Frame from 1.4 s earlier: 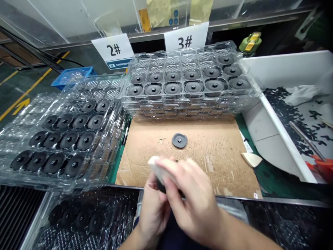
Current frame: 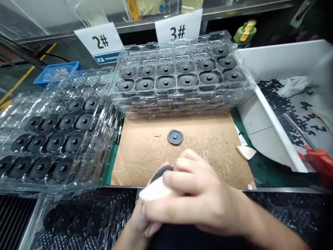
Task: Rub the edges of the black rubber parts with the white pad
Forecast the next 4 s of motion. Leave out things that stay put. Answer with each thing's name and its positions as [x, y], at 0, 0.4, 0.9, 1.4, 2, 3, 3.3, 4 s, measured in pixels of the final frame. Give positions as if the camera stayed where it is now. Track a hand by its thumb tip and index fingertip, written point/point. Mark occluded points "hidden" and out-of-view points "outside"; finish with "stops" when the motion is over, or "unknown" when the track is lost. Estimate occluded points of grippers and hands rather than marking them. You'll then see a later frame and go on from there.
black rubber disc part: hidden [163, 187] [173, 193] [171, 188] [167, 189] outside [129, 238] [140, 184]
white wedge-shaped pad: [155, 192] [178, 170] [169, 174] [154, 169] [153, 188] [167, 170] [169, 169] [169, 169]
right hand: [170, 199]/[152, 196] [189, 170]/[180, 166] [179, 180]/[160, 178] [174, 173]/[157, 174] [182, 200]/[165, 181] [171, 177]/[164, 168] [177, 177]/[170, 177] [173, 170]/[155, 160]

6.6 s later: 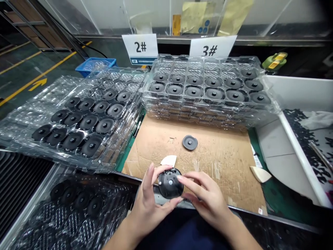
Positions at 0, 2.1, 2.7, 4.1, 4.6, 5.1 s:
black rubber disc part: [170, 183] [85, 228] stops
black rubber disc part: hidden hidden [177, 193] [163, 174] [186, 181] hidden
white wedge-shaped pad: [169, 161] [169, 161] [169, 161] [166, 191] [193, 170] [181, 180]
left hand: [173, 198]/[156, 160] [134, 230]/[135, 211] [176, 202]/[181, 178] [163, 179]/[165, 158] [180, 187]/[182, 163] unknown

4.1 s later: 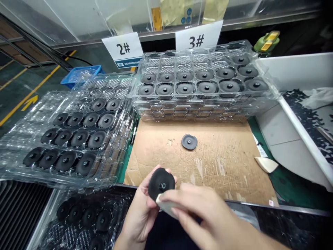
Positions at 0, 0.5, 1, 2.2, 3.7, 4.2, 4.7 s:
black rubber disc part: [162, 185] [187, 191] hidden [184, 184] [183, 199] [184, 220] [177, 203]
white wedge-shaped pad: [166, 206] [193, 176] [181, 190] [195, 172] [223, 177] [167, 206] [214, 218]
left hand: [161, 192]/[163, 166] [180, 202]/[181, 169] unknown
right hand: [171, 196]/[153, 187] [209, 195]/[192, 189] [206, 194]/[190, 195] [206, 182]/[197, 163] [226, 183]/[218, 169] [199, 209]/[175, 211] [222, 215]/[204, 211]

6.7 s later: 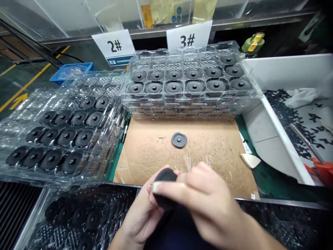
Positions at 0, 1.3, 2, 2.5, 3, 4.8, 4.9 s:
black rubber disc part: hidden [163, 179] [164, 180] [162, 185] [166, 194] [166, 200] [166, 201]
white wedge-shaped pad: [158, 187] [156, 180] [155, 191] [179, 177] [142, 196] [155, 172] [166, 157]
right hand: [192, 205]/[166, 195] [173, 194]/[159, 175] [169, 205]/[152, 188] [187, 186]/[173, 170] [165, 199]/[144, 195] [175, 174]/[158, 170] [180, 166]/[163, 160]

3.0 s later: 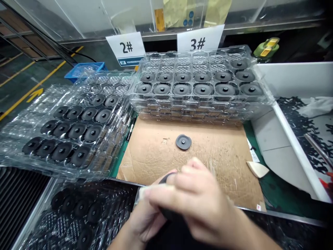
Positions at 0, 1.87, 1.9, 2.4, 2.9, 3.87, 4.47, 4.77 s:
black rubber disc part: [170, 194] [170, 201] [170, 201] [169, 198] [170, 192] [161, 179] [142, 248] outside
white wedge-shaped pad: [147, 194] [159, 172] [171, 158] [190, 162] [168, 177] [151, 187] [177, 176] [180, 173]
left hand: [171, 184]/[175, 177] [171, 196]/[181, 182] [171, 196]/[181, 182] [158, 191]/[180, 179] [161, 185]/[176, 182] [156, 183]/[163, 164] outside/[148, 208] outside/[137, 227]
right hand: [171, 199]/[150, 193] [181, 176]/[164, 170] [185, 168]/[169, 160] [196, 169]/[185, 158] [181, 187]/[165, 178] [166, 198]/[151, 182] [181, 175]/[173, 168] [193, 184]/[184, 175]

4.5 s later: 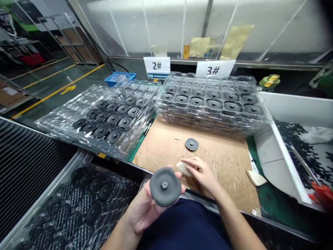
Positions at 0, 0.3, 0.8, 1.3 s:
black rubber disc part: [165, 186] [160, 198] [188, 196] [216, 195]
left hand: [151, 183]/[168, 169] [141, 189]/[165, 171] [190, 215]/[160, 158] [222, 219]/[193, 144]
right hand: [188, 164]/[182, 158] [197, 170]/[191, 164] [215, 189]/[209, 177] [234, 206]/[220, 190]

